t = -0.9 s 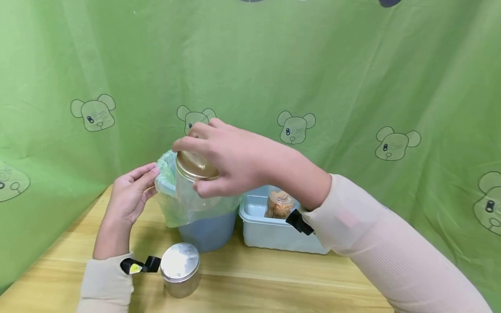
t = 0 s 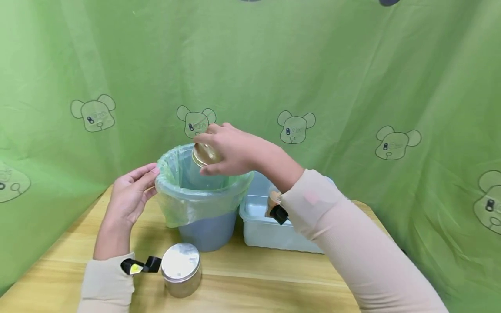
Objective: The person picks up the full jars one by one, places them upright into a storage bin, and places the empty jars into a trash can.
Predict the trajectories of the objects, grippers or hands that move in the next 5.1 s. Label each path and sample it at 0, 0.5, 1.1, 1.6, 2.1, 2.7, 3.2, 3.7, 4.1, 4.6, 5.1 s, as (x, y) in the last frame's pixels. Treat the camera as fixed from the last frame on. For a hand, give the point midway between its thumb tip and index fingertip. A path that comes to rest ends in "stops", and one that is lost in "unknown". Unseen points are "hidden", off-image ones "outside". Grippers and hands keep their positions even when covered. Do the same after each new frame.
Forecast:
right hand: (210, 157) (217, 163) (218, 163) (218, 163) (215, 183) (204, 214) (196, 253) (188, 269) (181, 268) (181, 269) (189, 273)

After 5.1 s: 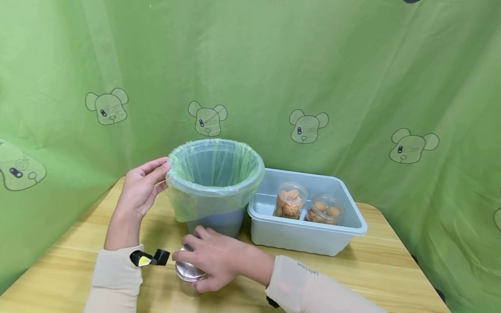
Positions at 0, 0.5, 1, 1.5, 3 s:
empty clear jar with silver lid: (192, 270) (201, 278) (201, 278) (192, 274) hidden
right hand: (198, 269) (207, 276) (208, 275) (197, 271) unknown

